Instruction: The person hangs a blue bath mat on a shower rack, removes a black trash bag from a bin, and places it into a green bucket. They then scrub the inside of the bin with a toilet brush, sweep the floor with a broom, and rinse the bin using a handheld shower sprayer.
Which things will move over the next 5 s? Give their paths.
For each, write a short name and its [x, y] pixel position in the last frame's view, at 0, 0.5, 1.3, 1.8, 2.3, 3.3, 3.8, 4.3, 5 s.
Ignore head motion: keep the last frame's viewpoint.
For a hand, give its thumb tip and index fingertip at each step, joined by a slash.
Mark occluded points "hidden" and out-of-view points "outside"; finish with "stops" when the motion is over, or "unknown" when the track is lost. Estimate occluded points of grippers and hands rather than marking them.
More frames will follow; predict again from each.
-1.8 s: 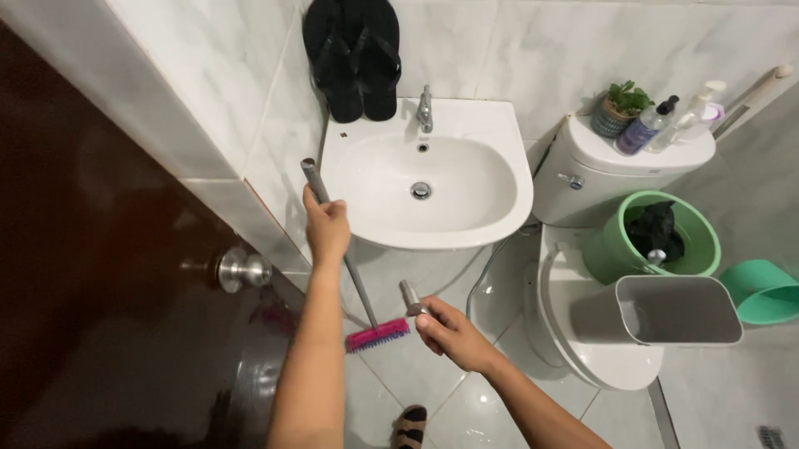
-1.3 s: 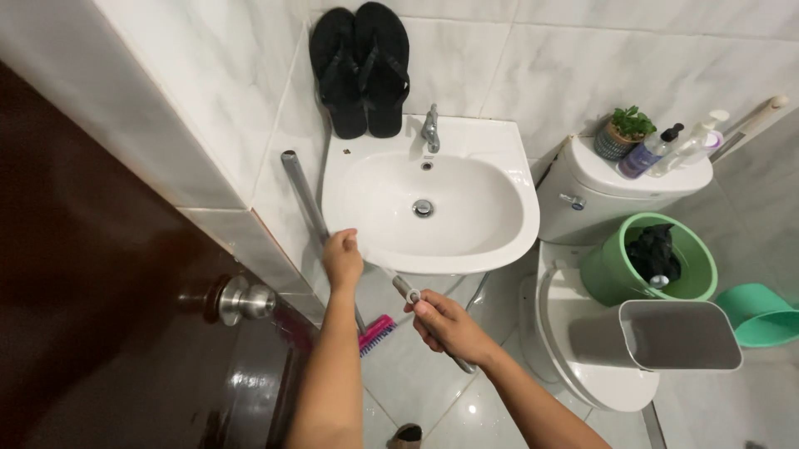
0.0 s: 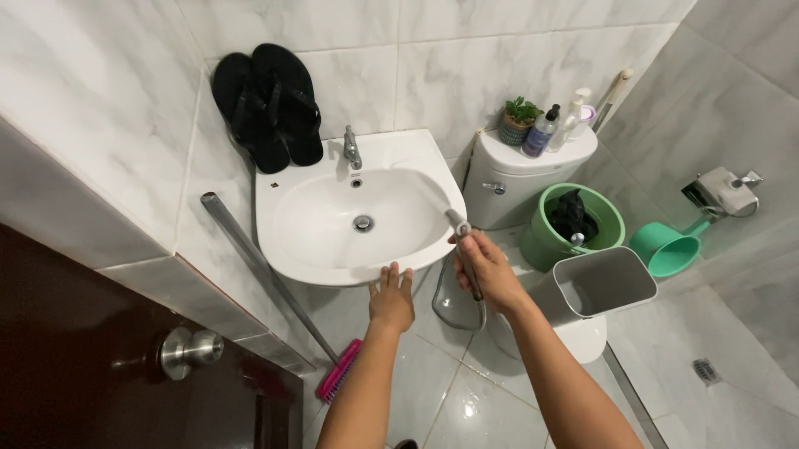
chrome handheld sprayer: [463, 239] [475, 245] [460, 282] [463, 297] [489, 326] [785, 432] outside outside outside
gray rectangular trash bin: [591, 287] [591, 287] [591, 287] [591, 287] [591, 287] [745, 393] outside outside outside
left hand: [399, 303]/[406, 271] [402, 306]/[401, 273] [391, 308]/[393, 291] [456, 291]/[454, 288] [492, 336]/[489, 323] [780, 436]/[762, 439] outside outside outside
right hand: [469, 234]/[454, 239] [471, 239]/[460, 246] [463, 271]/[451, 283] [467, 289]/[454, 293] [525, 312]/[520, 323] outside outside outside outside

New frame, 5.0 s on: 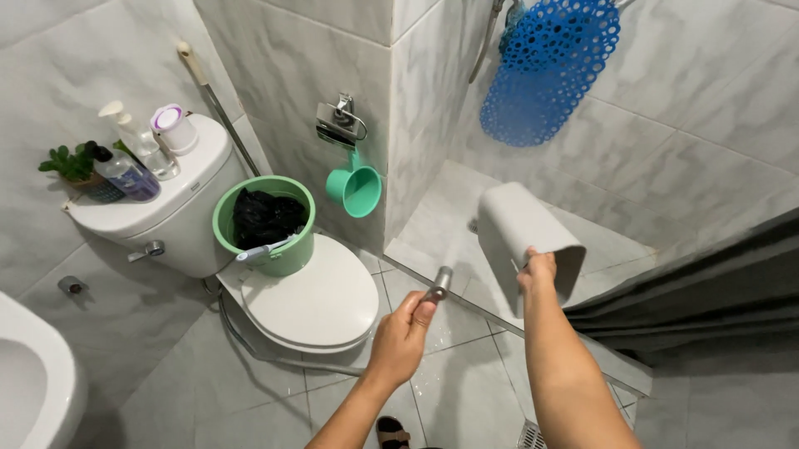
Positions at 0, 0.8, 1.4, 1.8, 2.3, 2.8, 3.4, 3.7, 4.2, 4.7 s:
chrome handheld sprayer: [436, 292] [429, 287] [435, 256] [436, 241] [449, 242] [457, 244] [461, 244] [440, 237] [458, 265] [465, 276]
gray rectangular trash bin: [527, 241] [516, 224] [510, 226] [501, 220] [474, 228] [475, 231] [469, 238] [488, 239] [531, 230] [596, 180]
left hand: [431, 306]/[438, 314] [421, 298]/[435, 310] [423, 262]/[437, 279] [424, 246]/[438, 266] [447, 250]/[448, 262] [449, 247]/[454, 260] [448, 246]/[453, 253] [433, 245]/[443, 250] [451, 271]/[456, 275] [458, 280]/[465, 288]
right hand: [534, 250]/[538, 247] [544, 238]/[547, 241] [504, 269]/[503, 260] [499, 274]/[497, 273] [497, 282]/[488, 285] [492, 281]/[477, 282] [489, 285]/[472, 285] [491, 273]/[485, 266] [553, 275]/[548, 275] [579, 258]/[571, 245]

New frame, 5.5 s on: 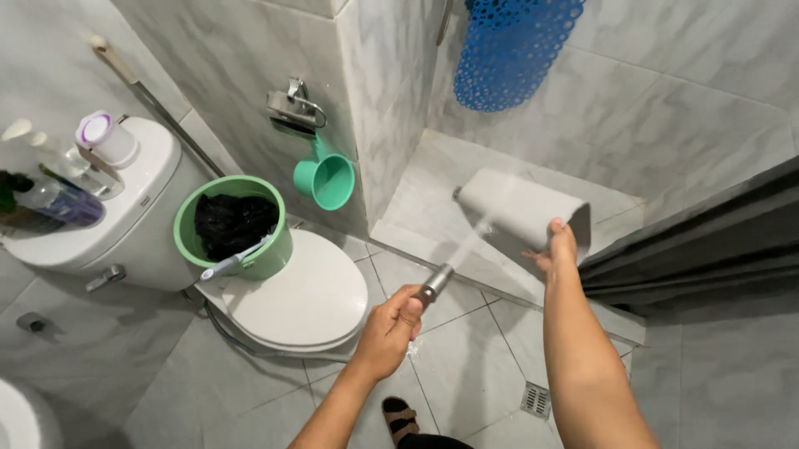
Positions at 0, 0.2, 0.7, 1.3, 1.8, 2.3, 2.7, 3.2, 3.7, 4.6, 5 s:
chrome handheld sprayer: [432, 288] [436, 291] [449, 296] [424, 292] [419, 306] [412, 301] [413, 287] [400, 277] [402, 293] [398, 291] [386, 291]
gray rectangular trash bin: [524, 215] [531, 211] [516, 224] [514, 224] [507, 190] [468, 223] [452, 236] [442, 244] [438, 245] [419, 257] [431, 259]
left hand: [418, 301]/[435, 299] [424, 305]/[440, 307] [435, 307]/[451, 308] [415, 308]/[429, 308] [405, 314]/[421, 314] [393, 307]/[406, 319] [398, 296]/[411, 300] [392, 292]/[402, 300] [387, 298]/[395, 311] [384, 298]/[395, 305] [381, 303]/[388, 309]
right hand: [556, 221]/[553, 218] [556, 219]/[553, 215] [533, 239]/[534, 229] [541, 228]/[541, 226] [535, 213]/[533, 211] [490, 279]/[478, 274] [482, 286]/[467, 285] [474, 290]/[460, 288] [471, 293]/[456, 291] [454, 302]/[444, 302] [458, 300]/[448, 299]

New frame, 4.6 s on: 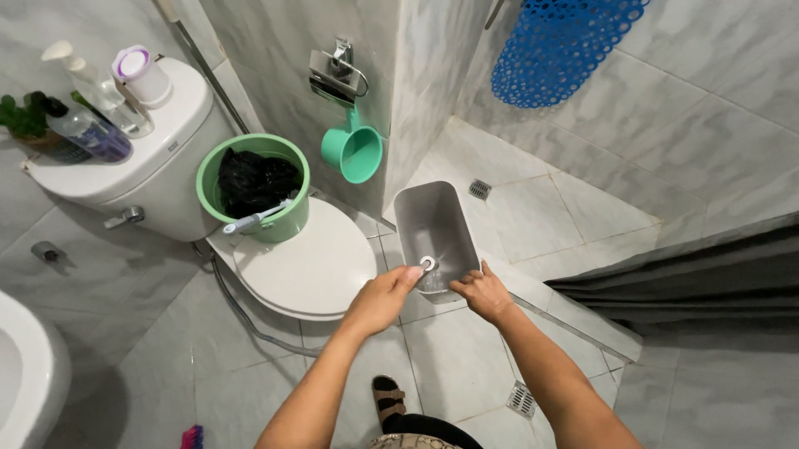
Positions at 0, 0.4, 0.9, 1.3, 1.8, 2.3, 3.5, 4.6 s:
chrome handheld sprayer: [426, 264] [414, 262] [428, 277] [425, 274] [426, 252] [353, 246] [120, 313] [34, 259]
gray rectangular trash bin: [437, 239] [448, 244] [473, 250] [575, 140] [585, 83] [407, 200] [237, 303] [272, 269]
left hand: [413, 268]/[418, 279] [410, 273]/[411, 281] [423, 286]/[427, 287] [419, 285]/[423, 282] [419, 263]/[421, 253] [359, 262]/[351, 246] [143, 317]/[132, 309] [51, 259]/[32, 256]
right hand: [465, 289]/[455, 288] [469, 288]/[458, 285] [513, 252]/[518, 255] [617, 203]/[611, 205] [579, 189]/[564, 173] [477, 232]/[469, 230] [259, 333]/[268, 336] [286, 242]/[277, 242]

